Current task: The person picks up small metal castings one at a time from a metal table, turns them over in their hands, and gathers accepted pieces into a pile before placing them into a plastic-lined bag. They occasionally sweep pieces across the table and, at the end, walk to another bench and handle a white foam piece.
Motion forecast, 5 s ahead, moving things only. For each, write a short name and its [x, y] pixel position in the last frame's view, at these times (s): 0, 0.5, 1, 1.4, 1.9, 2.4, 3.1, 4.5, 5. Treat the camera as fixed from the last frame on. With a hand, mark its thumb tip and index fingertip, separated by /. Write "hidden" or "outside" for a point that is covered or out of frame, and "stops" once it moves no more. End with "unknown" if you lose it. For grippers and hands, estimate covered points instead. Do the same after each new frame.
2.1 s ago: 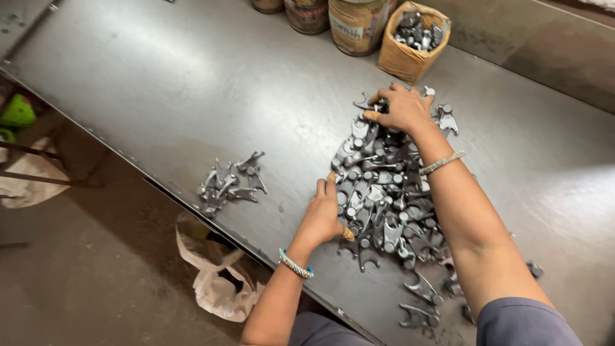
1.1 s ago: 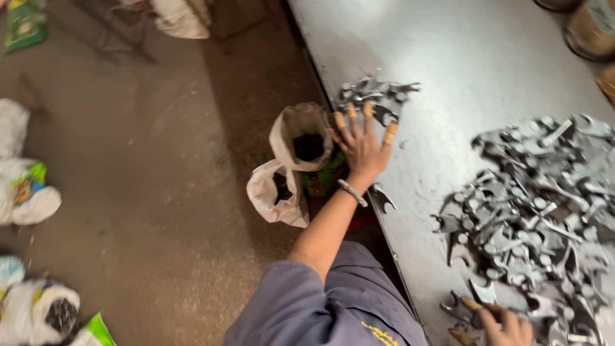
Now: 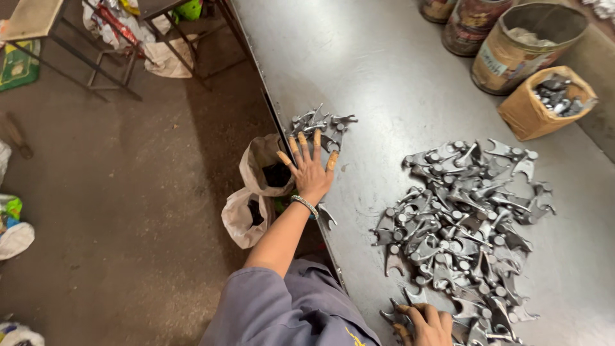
left hand: [339, 152]/[317, 122] [329, 147]/[311, 122] [322, 151]/[310, 126] [315, 152]/[304, 128] [342, 153]/[335, 125] [343, 152]/[327, 118] [345, 161]/[344, 125] [335, 280]/[364, 315] unknown
right hand: [394, 328]/[399, 304] [404, 328]/[414, 303] [415, 338]/[431, 310] [415, 334]/[435, 306] [395, 330]/[414, 290] [378, 306]/[394, 279] [406, 280]/[415, 258] [262, 341]/outside outside

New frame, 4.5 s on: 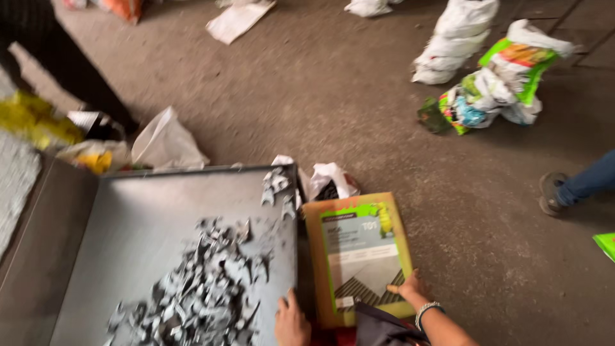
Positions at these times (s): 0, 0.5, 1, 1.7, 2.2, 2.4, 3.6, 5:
right hand: [376, 283]/[421, 256] [495, 274]/[505, 259] outside outside outside outside outside outside

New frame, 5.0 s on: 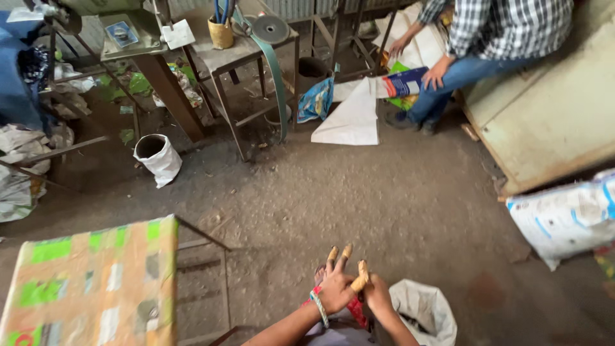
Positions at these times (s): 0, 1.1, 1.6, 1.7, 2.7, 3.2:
white foam-like sheet: [351, 119] [351, 119] [351, 119] [351, 119] [417, 109] [393, 88]
left hand: [362, 285]/[364, 283] [313, 156]/[322, 160] [355, 165]/[356, 162] [360, 163]/[363, 159] [393, 119]/[384, 128] [412, 120]/[390, 86]

